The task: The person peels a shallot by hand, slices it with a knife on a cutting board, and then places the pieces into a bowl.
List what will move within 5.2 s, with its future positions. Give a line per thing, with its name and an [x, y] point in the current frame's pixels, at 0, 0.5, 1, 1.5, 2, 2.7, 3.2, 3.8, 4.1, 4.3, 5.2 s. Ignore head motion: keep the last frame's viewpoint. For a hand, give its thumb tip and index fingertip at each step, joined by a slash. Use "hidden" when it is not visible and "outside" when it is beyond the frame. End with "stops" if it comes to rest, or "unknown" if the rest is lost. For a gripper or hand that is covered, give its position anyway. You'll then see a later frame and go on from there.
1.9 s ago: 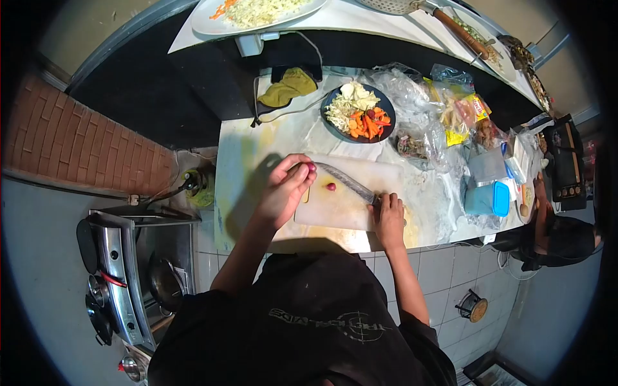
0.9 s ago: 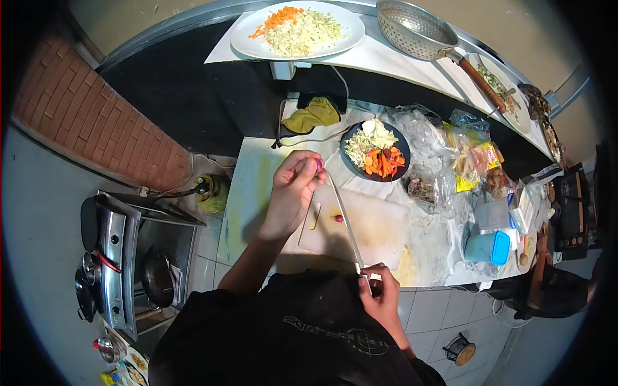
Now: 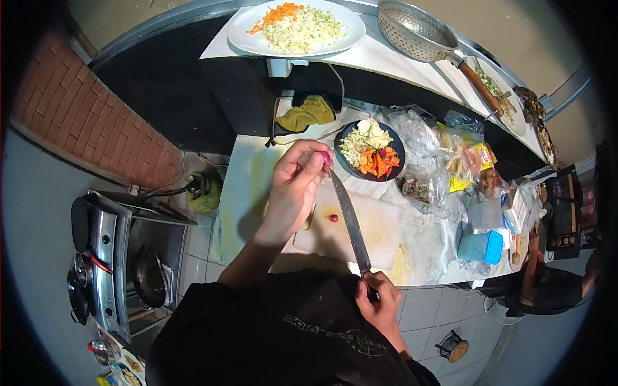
kitchen knife: [354, 232] [357, 234] [357, 234] [362, 233] [405, 227] [367, 220] [375, 234] stops
small purple shallot: [324, 157] [327, 161] [329, 165] [333, 167] [329, 174] [337, 193] [350, 214] [356, 212] [358, 213] [354, 217] [356, 217]
left hand: [317, 153]/[325, 145] [320, 158]/[328, 150] [325, 163]/[329, 153] [329, 165]/[332, 158] [326, 170]/[321, 166] [330, 185]/[333, 183] [348, 204]/[350, 202] [350, 208]/[349, 202] [354, 217]/[356, 203] stops
right hand: [359, 282]/[366, 275] [360, 283]/[366, 275] [361, 284]/[367, 275] [363, 282]/[369, 274] [390, 269]/[396, 265] [370, 233]/[374, 225] [356, 226]/[363, 216] stops

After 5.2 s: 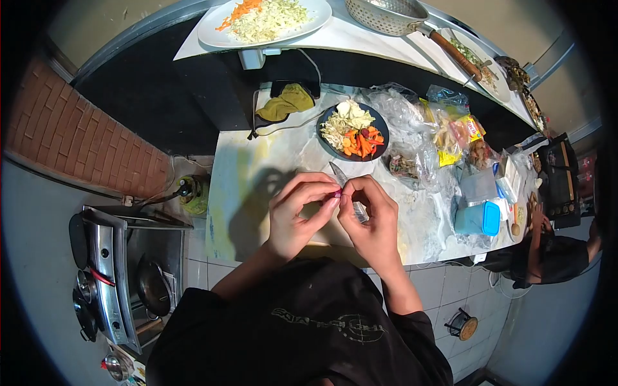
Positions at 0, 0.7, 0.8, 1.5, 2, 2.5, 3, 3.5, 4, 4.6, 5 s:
small purple shallot: [336, 194] [326, 186] [324, 185] [319, 184] [333, 199] [339, 203] stops
left hand: [333, 198]/[335, 184] [316, 183]/[325, 179] [313, 181]/[322, 177] [312, 184]/[315, 176] [328, 200]/[331, 188] [333, 204]/[337, 195] [334, 207]/[340, 194] [335, 205]/[333, 196] [331, 202]/[333, 191] [336, 204]/[334, 191] [335, 204]/[338, 191]
right hand: [340, 199]/[348, 193] [345, 198]/[345, 198] [352, 192]/[351, 192] [373, 196]/[369, 187] [342, 202]/[342, 192] [347, 207]/[352, 200] [348, 206]/[352, 200] [341, 206]/[348, 200] [340, 207]/[344, 201] [339, 208]/[346, 197] [345, 203]/[351, 196]

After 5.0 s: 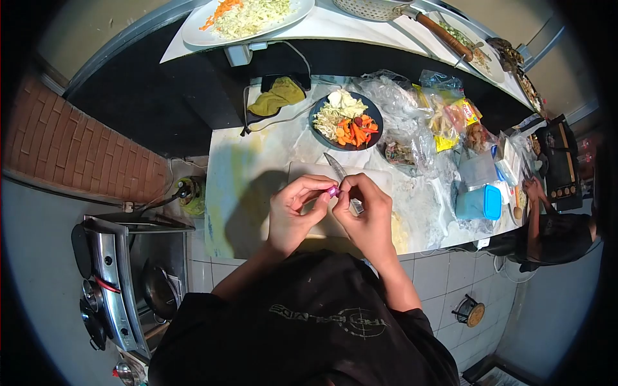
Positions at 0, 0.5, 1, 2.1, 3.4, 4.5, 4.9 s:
small purple shallot: [333, 191] [329, 186] [329, 191] [317, 182] [332, 198] [337, 194] [332, 192]
left hand: [328, 194]/[331, 181] [325, 191]/[327, 178] [323, 190]/[324, 181] [317, 184]/[317, 171] [325, 200]/[329, 190] [329, 197]/[329, 192] [330, 196]/[328, 183]
right hand: [338, 193]/[344, 184] [336, 191]/[342, 184] [336, 191]/[336, 187] [367, 174]/[365, 164] [337, 197]/[341, 193] [344, 195]/[352, 193] [337, 195]/[345, 192]

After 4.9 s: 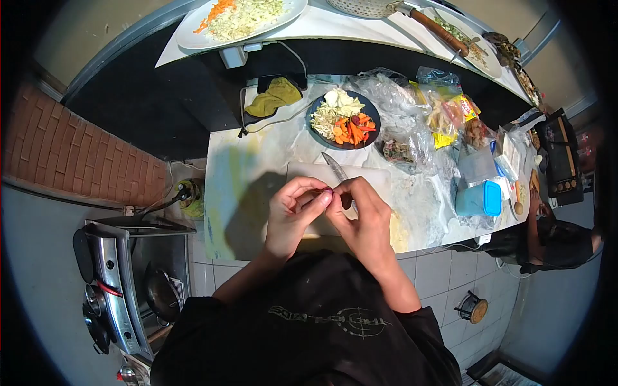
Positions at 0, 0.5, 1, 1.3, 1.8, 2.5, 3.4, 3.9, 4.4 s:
kitchen knife: [353, 200] [353, 200] [353, 200] [353, 200] [353, 200] [353, 200] [353, 200] [353, 200] [371, 190]
small purple shallot: [328, 192] [328, 195] [325, 192] [324, 194] [325, 199] [327, 197] [306, 180] [307, 180] [338, 191]
left hand: [326, 196]/[324, 182] [326, 201]/[327, 183] [324, 201]/[322, 179] [323, 200]/[324, 184] [321, 201]/[326, 191] [326, 199]/[328, 188] [300, 179]/[300, 174] [309, 180]/[307, 176] [338, 190]/[336, 186]
right hand: [333, 195]/[341, 191] [335, 196]/[341, 190] [334, 199]/[337, 191] [334, 200]/[337, 194] [335, 205]/[337, 201] [335, 201]/[336, 194] [434, 152]/[436, 152] [370, 205]/[379, 199] [366, 221]/[373, 222]

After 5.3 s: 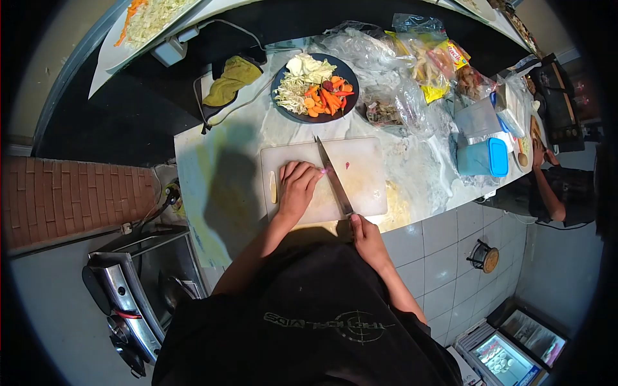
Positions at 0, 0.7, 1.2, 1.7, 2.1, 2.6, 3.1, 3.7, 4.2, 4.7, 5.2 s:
kitchen knife: [339, 190] [331, 176] [336, 185] [353, 187] [354, 200] [391, 190] [389, 185] stops
scrap of red shallot skin: [347, 165] [347, 165] [347, 165] [347, 165] [347, 165] [347, 165] [347, 165] [343, 164] [333, 184] hidden hidden
left hand: [319, 173]/[318, 170] [319, 172]/[320, 170] [319, 167]/[316, 163] [319, 171]/[316, 161] [329, 166]/[331, 168] [319, 170]/[320, 168] [323, 176]/[320, 171] [319, 176]/[318, 173] [327, 184]/[325, 182] [334, 198]/[323, 191] [302, 180]/[294, 171]
right hand: [354, 212]/[352, 226] [349, 214]/[348, 227] [348, 215]/[356, 221] [366, 208]/[359, 228] [366, 211]/[361, 233] [389, 204]/[396, 203] [369, 183]/[369, 166] [346, 170]/[340, 162] [335, 179]/[329, 179] [360, 179]/[356, 176] [432, 111]/[426, 104]

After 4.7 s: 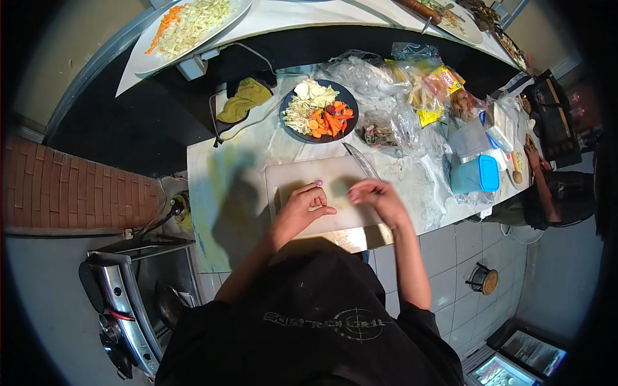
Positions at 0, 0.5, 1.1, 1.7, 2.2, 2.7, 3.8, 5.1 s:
kitchen knife: [370, 171] [370, 171] [367, 177] [363, 196] [344, 202] [335, 204] [334, 202] [334, 198]
left hand: [332, 209]/[323, 203] [303, 193]/[297, 184] [311, 189]/[308, 175] [322, 193]/[321, 185] stops
right hand: [357, 193]/[353, 189] [424, 132]/[418, 126] [388, 203]/[398, 191] [381, 230]/[383, 228] [354, 229]/[353, 236] [347, 234]/[350, 242] stops

